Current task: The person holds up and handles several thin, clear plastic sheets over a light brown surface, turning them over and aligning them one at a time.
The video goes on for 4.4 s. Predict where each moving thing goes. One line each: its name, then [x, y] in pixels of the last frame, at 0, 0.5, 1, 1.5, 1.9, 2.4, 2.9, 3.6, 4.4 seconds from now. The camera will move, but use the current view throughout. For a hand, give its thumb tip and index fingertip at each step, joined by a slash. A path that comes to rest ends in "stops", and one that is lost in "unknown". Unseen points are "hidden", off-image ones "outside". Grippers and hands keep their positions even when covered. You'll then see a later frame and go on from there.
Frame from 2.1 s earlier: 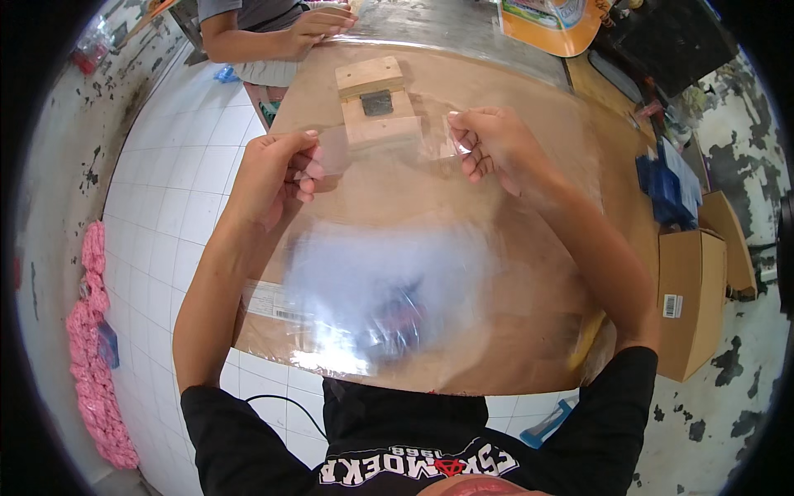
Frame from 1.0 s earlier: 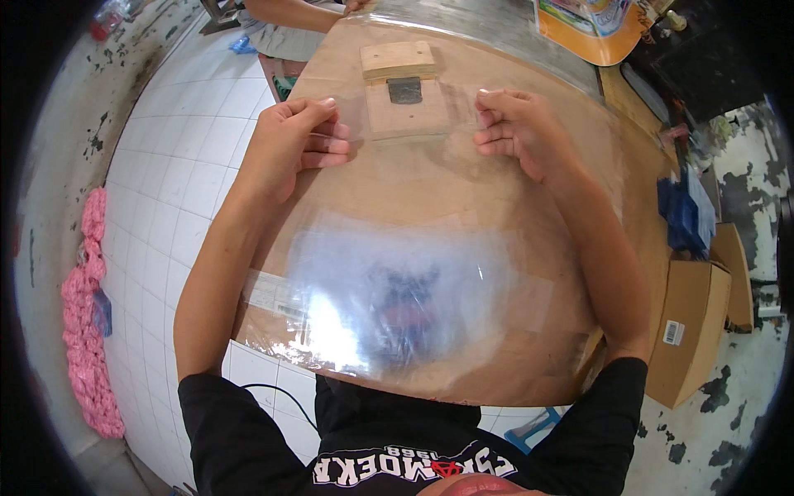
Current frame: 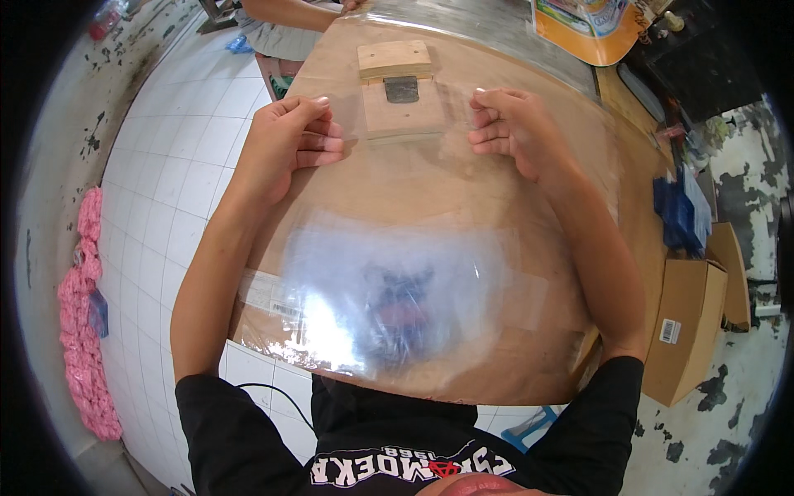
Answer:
left hand: [325, 96]/[328, 117] [324, 97]/[327, 117] [326, 99]/[328, 115] [326, 98]/[328, 113] [325, 97]/[328, 115] [305, 88]/[308, 104] [481, 309]/[480, 299] [494, 245]/[497, 238] [488, 240]/[492, 230]

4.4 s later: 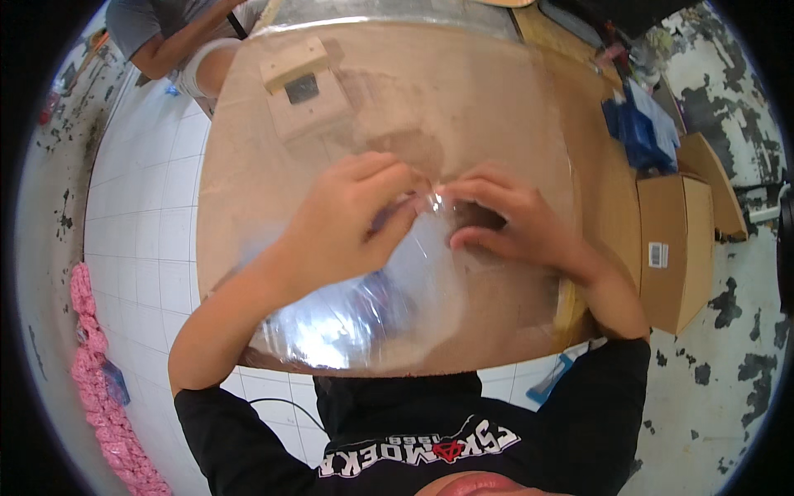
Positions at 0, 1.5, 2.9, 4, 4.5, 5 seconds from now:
clear plastic sheet: [378, 236] [489, 157] [460, 176] [458, 179] [467, 180] [475, 193]
left hand: [412, 208]/[413, 196] [408, 199]/[413, 176] [375, 137]/[385, 154] [384, 151]/[386, 159] [398, 173]/[395, 181] [407, 195]/[401, 203]
right hand: [460, 245]/[447, 198] [575, 116]/[561, 109] [552, 132]/[524, 148] [549, 142]/[526, 159] [551, 141]/[534, 150] [521, 144]/[526, 104]

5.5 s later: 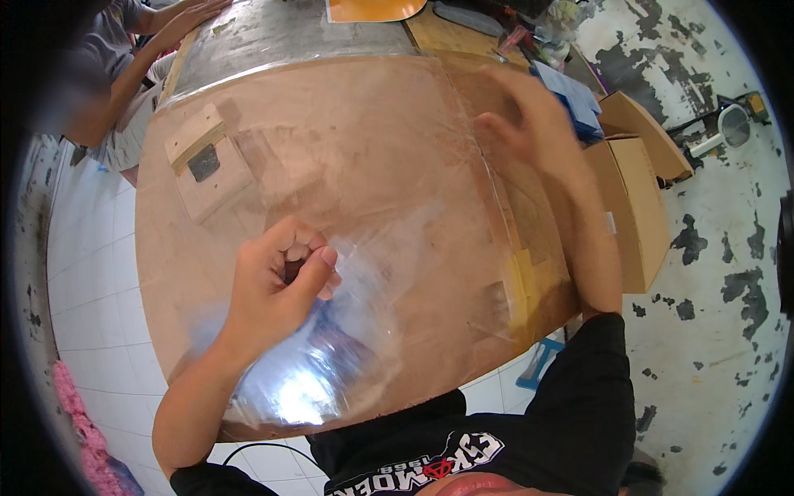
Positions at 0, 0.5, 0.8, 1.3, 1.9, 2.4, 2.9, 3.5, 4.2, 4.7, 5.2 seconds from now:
clear plastic sheet: [390, 243] [390, 240] [394, 243] [394, 239] [394, 238] [394, 239] [398, 239] [397, 239] [395, 230] [354, 212] [336, 206]
left hand: [326, 251]/[320, 258] [332, 250]/[325, 259] [333, 250]/[326, 258] [332, 248]/[326, 258] [332, 250]/[325, 258] [331, 250]/[324, 258] [334, 250]/[327, 258] [331, 249]/[324, 257] [331, 251]/[328, 257] [283, 208]/[290, 217] [221, 187]/[233, 171]
right hand: [489, 117]/[488, 71] [544, 85]/[558, 80] [550, 83]/[561, 87] [554, 81]/[562, 86] [560, 77]/[565, 81] [541, 87]/[554, 74] [561, 69]/[563, 75] [551, 85]/[552, 71] [548, 87]/[554, 71] [413, 189]/[404, 185] [425, 143]/[414, 148]

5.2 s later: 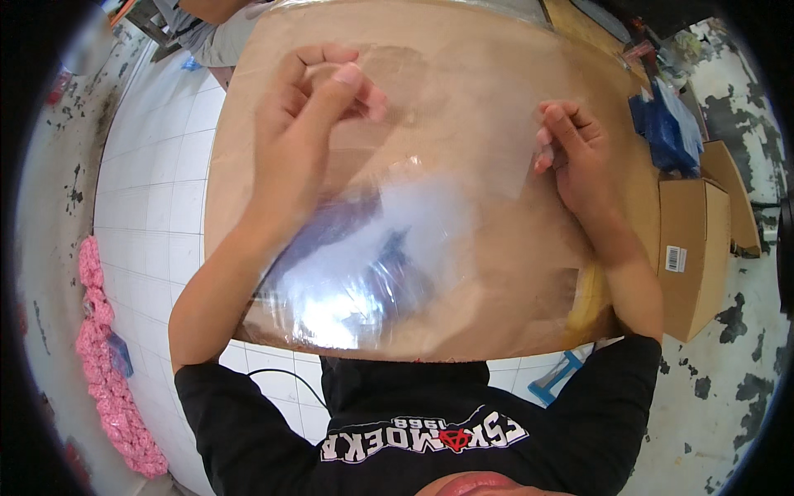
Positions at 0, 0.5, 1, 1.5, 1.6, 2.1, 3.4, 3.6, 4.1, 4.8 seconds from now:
clear plastic sheet: [457, 134] [492, 136] [493, 132] [492, 128] [493, 128] [496, 126] [496, 120] [495, 119] [493, 118] [487, 123]
left hand: [350, 72]/[366, 64] [394, 317]/[407, 191] [400, 325]/[410, 214] [408, 319]/[403, 222] [405, 314]/[399, 220] [390, 258]/[373, 173] [385, 282]/[384, 213] [381, 291]/[384, 222] [402, 301]/[388, 217] [415, 308]/[405, 219]

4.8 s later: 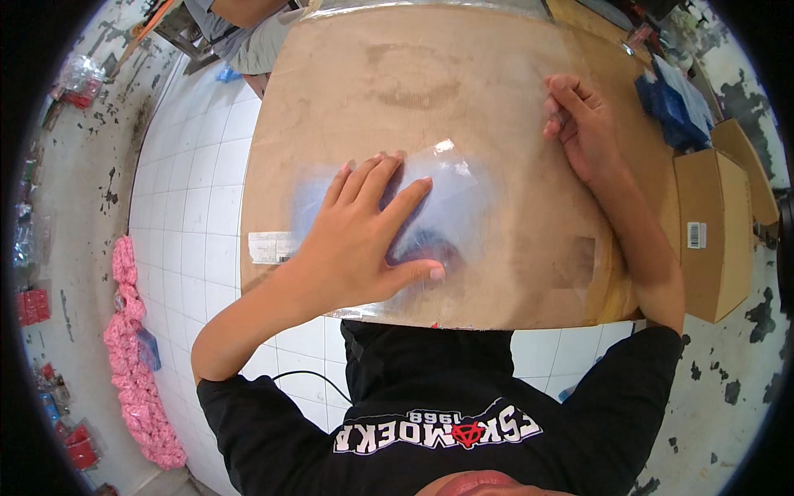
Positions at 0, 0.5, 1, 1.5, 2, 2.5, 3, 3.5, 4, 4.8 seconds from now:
clear plastic sheet: [494, 104] [479, 103] [488, 121] [477, 117] [397, 87] [348, 77] [345, 63] stops
left hand: [433, 265]/[423, 182] [407, 61]/[414, 59] [446, 115]/[434, 85] [421, 86]/[422, 94] [322, 76]/[330, 94] [293, 69]/[295, 87] [288, 59]/[293, 77] [285, 65]/[289, 81] [285, 67]/[288, 81] [280, 70]/[289, 82]
right hand: [557, 81]/[547, 86] [544, 92]/[538, 96] [539, 99]/[534, 97] [535, 103]/[529, 103] [458, 42]/[461, 62] [392, 32]/[401, 44] [384, 23]/[392, 37] [390, 23]/[393, 36] stops

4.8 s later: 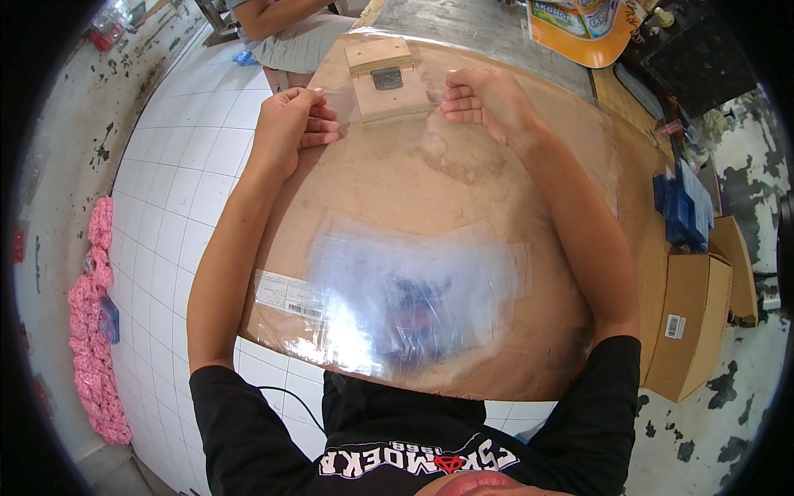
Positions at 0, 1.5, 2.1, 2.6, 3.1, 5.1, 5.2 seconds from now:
clear plastic sheet: hidden hidden hidden hidden [430, 256] [506, 192] [506, 193]
left hand: [319, 89]/[324, 104] [465, 246]/[467, 227] [478, 248]/[490, 223] [480, 255]/[489, 228] [472, 241]/[487, 230] [453, 152]/[455, 159] [453, 152]/[455, 159]
right hand: [451, 73]/[448, 85] [495, 288]/[497, 227] [497, 298]/[501, 245] [496, 301]/[501, 251] [496, 301]/[499, 251] [571, 184]/[558, 188] [571, 184]/[558, 187]

